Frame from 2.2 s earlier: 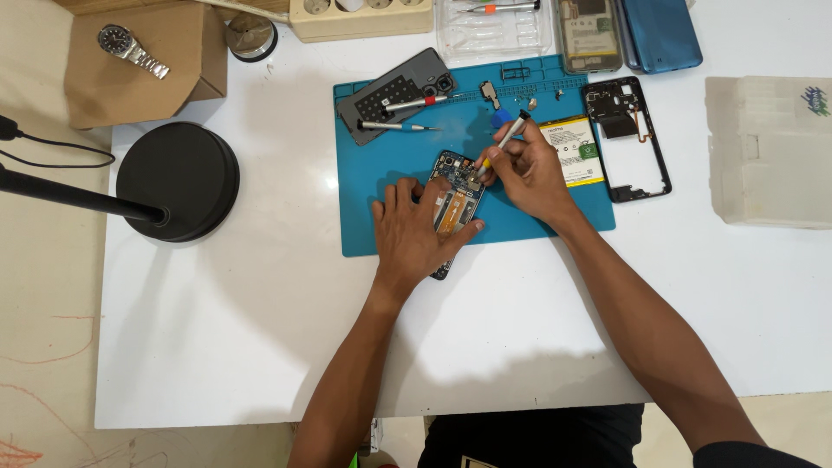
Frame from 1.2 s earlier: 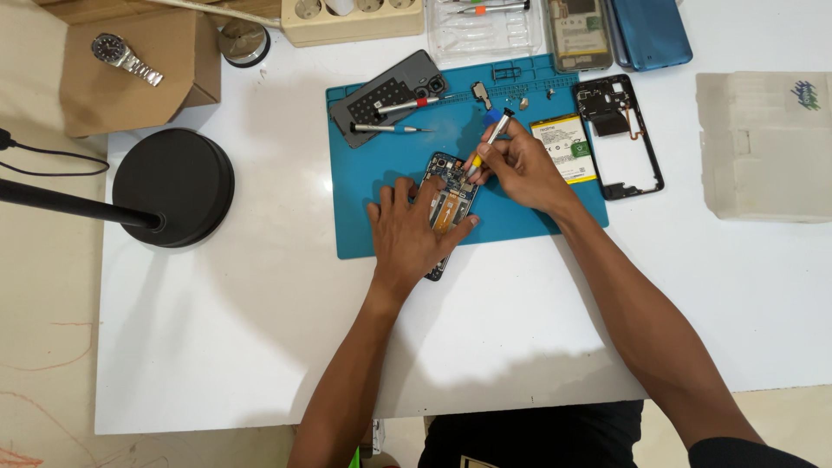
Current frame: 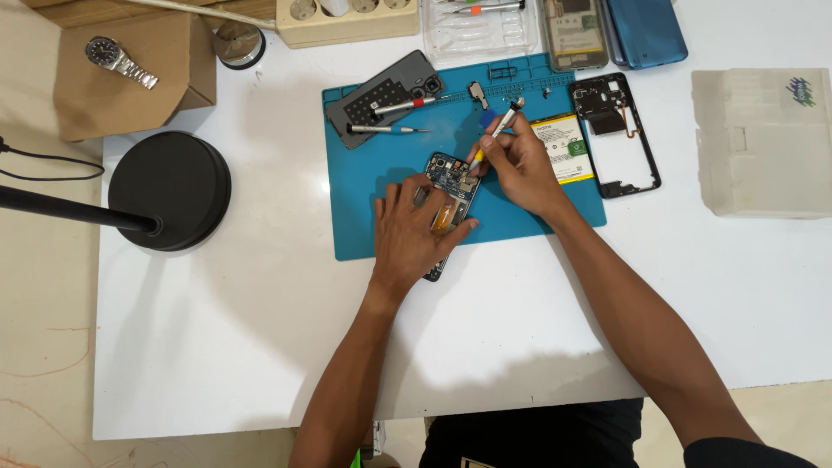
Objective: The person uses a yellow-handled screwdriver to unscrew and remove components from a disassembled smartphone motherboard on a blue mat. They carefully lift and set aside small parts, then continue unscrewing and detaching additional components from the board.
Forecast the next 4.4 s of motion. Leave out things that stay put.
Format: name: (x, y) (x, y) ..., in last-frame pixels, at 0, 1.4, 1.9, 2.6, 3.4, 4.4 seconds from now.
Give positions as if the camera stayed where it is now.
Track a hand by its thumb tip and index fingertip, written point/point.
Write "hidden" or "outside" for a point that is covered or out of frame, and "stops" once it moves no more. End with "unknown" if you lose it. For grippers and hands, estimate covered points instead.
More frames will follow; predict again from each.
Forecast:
yellow-handled screwdriver: (490, 140) (518, 127) (489, 143) (403, 161) stops
left hand: (477, 230)/(450, 207) (438, 155)/(434, 150) (468, 158)/(468, 134) (391, 179)/(389, 162) (433, 203)/(445, 190) (448, 190)/(426, 160)
right hand: (478, 132)/(478, 126) (513, 104)/(517, 102) (470, 133)/(478, 120) (451, 177)/(449, 159) (468, 206)/(458, 152) (458, 196)/(451, 145)

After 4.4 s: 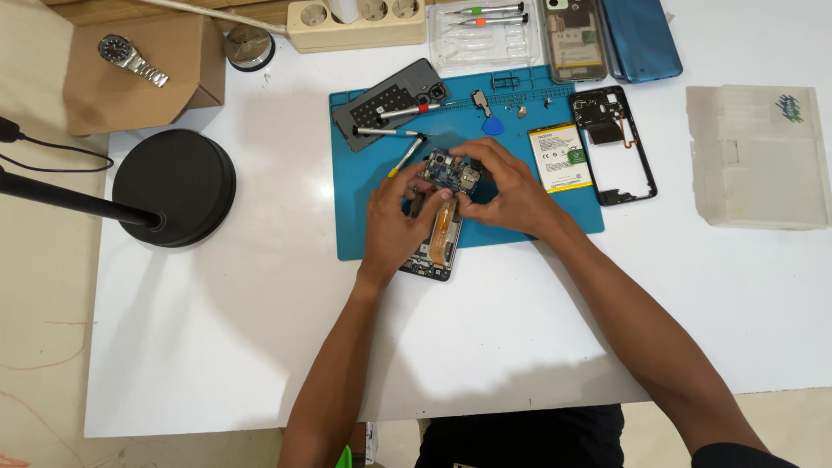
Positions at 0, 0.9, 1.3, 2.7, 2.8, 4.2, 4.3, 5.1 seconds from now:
left hand: (449, 196)/(427, 165) (440, 187)/(438, 185) (443, 188)/(441, 187) (421, 184)/(405, 190) (423, 182)/(404, 188) (424, 183)/(403, 176) (426, 177)/(405, 169) (433, 181)/(420, 147)
right hand: (458, 202)/(453, 151) (450, 187)/(442, 156) (450, 183)/(441, 156) (449, 182)/(446, 156) (449, 179)/(445, 153) stops

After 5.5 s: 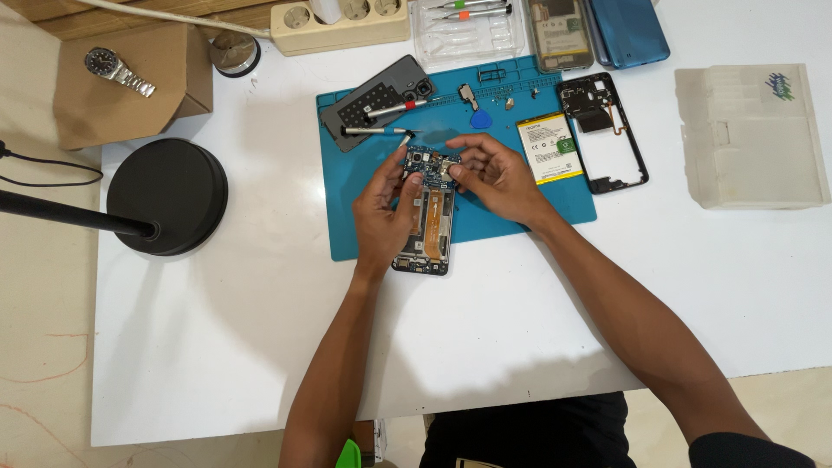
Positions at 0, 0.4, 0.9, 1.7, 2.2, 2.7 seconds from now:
left hand: (422, 174)/(407, 143) (413, 172)/(405, 144) (418, 178)/(405, 145) (422, 180)/(412, 148) (428, 192)/(405, 144) (427, 201)/(400, 146)
right hand: (443, 168)/(436, 139) (445, 166)/(436, 147) (443, 192)/(435, 170) (440, 175)/(437, 136) (442, 168)/(437, 135) (435, 172)/(430, 137)

